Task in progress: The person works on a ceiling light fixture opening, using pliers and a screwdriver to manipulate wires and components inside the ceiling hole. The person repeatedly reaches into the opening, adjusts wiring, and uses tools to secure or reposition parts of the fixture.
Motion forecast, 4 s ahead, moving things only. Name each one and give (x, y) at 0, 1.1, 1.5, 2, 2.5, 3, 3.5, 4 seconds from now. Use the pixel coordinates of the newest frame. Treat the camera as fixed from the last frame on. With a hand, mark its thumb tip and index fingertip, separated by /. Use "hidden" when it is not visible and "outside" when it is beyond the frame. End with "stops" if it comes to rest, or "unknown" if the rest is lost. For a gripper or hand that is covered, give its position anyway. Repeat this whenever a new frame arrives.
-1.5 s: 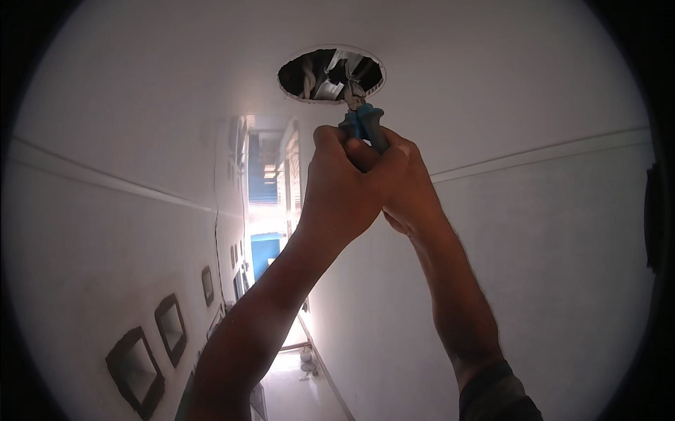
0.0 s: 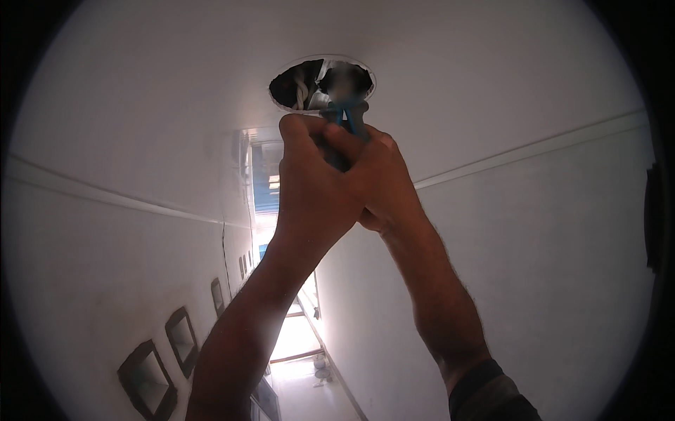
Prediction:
blue and gray cutting pliers: (344, 124) (327, 155) (321, 154) (310, 119) (321, 108) (322, 107) (340, 119) (331, 121)
left hand: (383, 146)/(319, 127) (315, 185)/(310, 156) (292, 170)/(294, 152) (296, 139)/(300, 136) (299, 127)/(301, 127) (294, 143)/(301, 136) (311, 164)/(322, 157) (289, 156)/(296, 143)
right hand: (326, 125)/(317, 134) (314, 169)/(309, 168) (311, 171)/(302, 159) (296, 142)/(299, 127) (306, 126)/(310, 117) (303, 112)/(317, 115) (334, 103)/(317, 131) (319, 129)/(309, 136)

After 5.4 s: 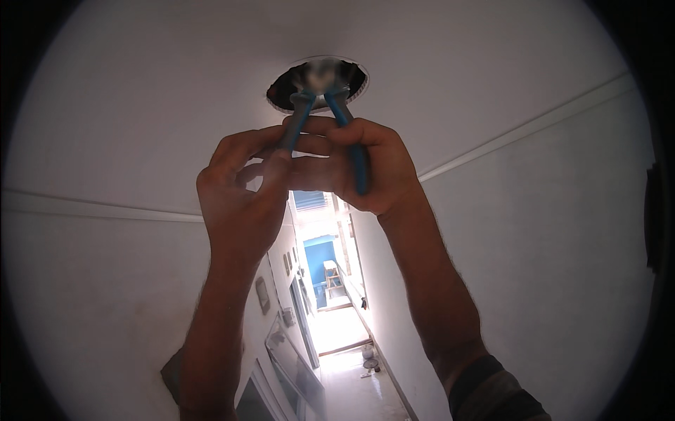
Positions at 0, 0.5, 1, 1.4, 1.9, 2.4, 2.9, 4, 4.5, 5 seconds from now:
blue and gray cutting pliers: (323, 121) (318, 121) (309, 123) (309, 121) (318, 123) (318, 124) (299, 108) (296, 119) (281, 116) (300, 159)
left hand: (280, 154)/(282, 134) (277, 152)/(276, 133) (269, 149)/(270, 131) (267, 150)/(265, 134) (283, 157)/(279, 136) (283, 155)/(282, 133) (253, 136)/(246, 125) (280, 119)/(234, 122) (291, 147)/(270, 122) (303, 157)/(285, 158)
right hand: (334, 125)/(291, 122) (336, 125)/(285, 123) (307, 103)/(276, 123) (308, 118)/(278, 124) (330, 127)/(284, 129) (329, 120)/(287, 133) (299, 102)/(276, 104) (279, 132)/(263, 126) (254, 142)/(270, 125) (293, 190)/(297, 184)

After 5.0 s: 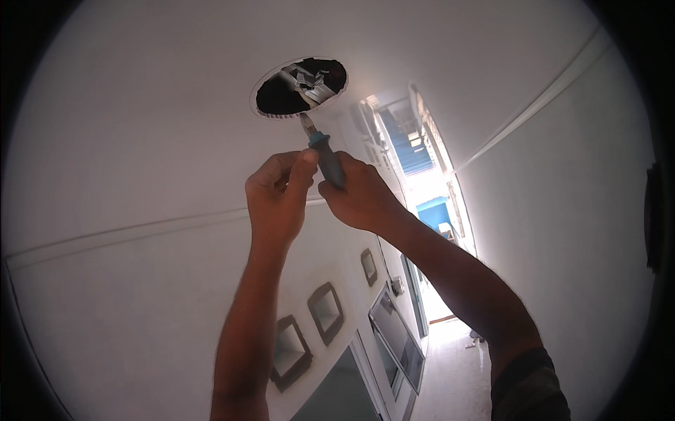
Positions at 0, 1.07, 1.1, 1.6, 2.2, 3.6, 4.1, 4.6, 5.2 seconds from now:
blue and gray cutting pliers: (324, 154) (309, 95) (308, 95) (312, 102) (340, 95) (346, 78) (347, 92) (343, 94) (342, 76)
left hand: (315, 156)/(310, 156) (293, 120)/(304, 127) (293, 118)/(304, 125) (284, 119)/(338, 84) (341, 98)/(372, 85) (371, 72)/(357, 93) (337, 97)/(363, 108) (333, 93)/(352, 110) (353, 79)/(364, 98)
right hand: (326, 184)/(334, 175) (333, 107)/(351, 117) (335, 106)/(352, 118) (335, 89)/(361, 94) (356, 157)/(365, 73) (348, 119)/(349, 113) (343, 144)/(375, 99) (351, 148)/(370, 100) (359, 101)/(373, 90)

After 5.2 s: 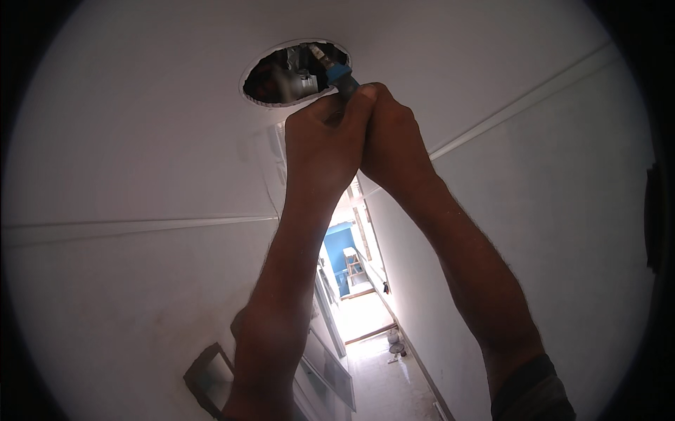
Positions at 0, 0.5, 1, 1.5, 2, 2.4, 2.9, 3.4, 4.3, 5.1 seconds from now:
blue and gray cutting pliers: (345, 84) (336, 122) (311, 126) (330, 123) (339, 106) (344, 123) (326, 121) (319, 116) (295, 111) (300, 124)
left hand: (369, 89)/(360, 109) (330, 111)/(328, 135) (294, 123)/(300, 135) (384, 147)/(344, 143) (389, 123)/(358, 129) (374, 134)/(358, 150) (303, 114)/(327, 126) (298, 108)/(323, 123) (306, 139)/(298, 125) (284, 132)/(296, 122)
right hand: (351, 111)/(364, 105) (335, 147)/(332, 156) (301, 153)/(301, 157) (331, 130)/(321, 148) (338, 110)/(336, 133) (343, 130)/(338, 147) (334, 147)/(313, 133) (349, 144)/(303, 130) (286, 128)/(293, 137) (294, 127)/(289, 142)

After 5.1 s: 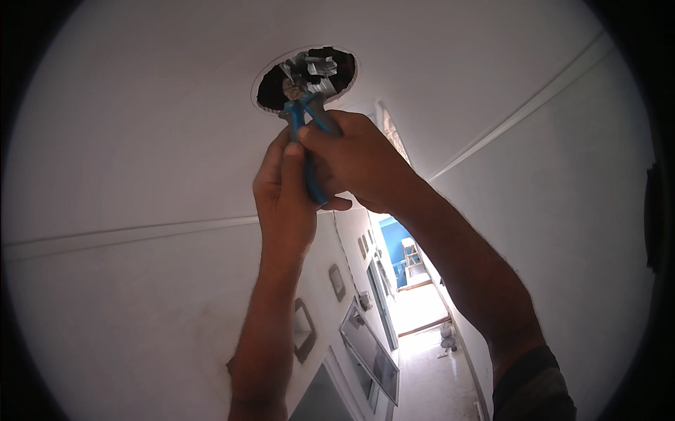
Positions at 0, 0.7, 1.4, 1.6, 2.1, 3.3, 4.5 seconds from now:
blue and gray cutting pliers: (309, 128) (288, 100) (293, 133) (361, 294) hidden outside outside
left hand: (291, 140)/(309, 126) (276, 120)/(301, 122) (277, 148)/(290, 136) (355, 316)/(354, 288) outside unknown
right hand: (301, 133)/(304, 146) (280, 111)/(287, 127) (286, 138)/(283, 151) (359, 300)/(358, 303) outside outside outside

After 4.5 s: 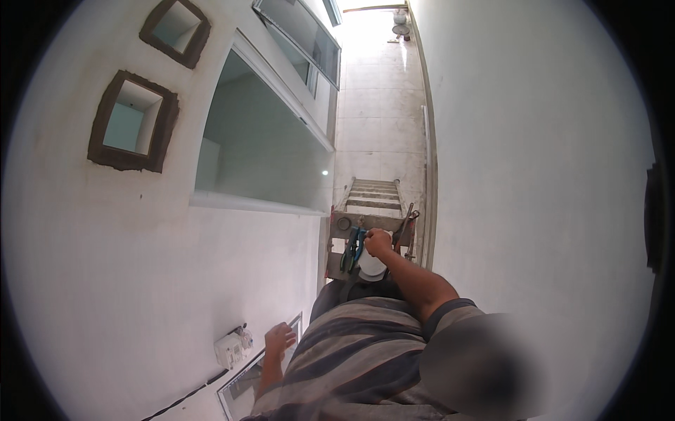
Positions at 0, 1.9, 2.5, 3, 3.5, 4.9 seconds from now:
green and black pliers: (348, 256) hidden hidden hidden (405, 155) hidden
left hand: (285, 324)/(286, 323) (282, 260)/(276, 255) (290, 248)/(282, 240) (307, 225)/(297, 212) (366, 198)/(359, 174) unknown
right hand: (366, 238)/(367, 237) (319, 239)/(313, 236) (318, 245)/(311, 242) (331, 238)/(321, 223) (359, 211)/(353, 204) unknown

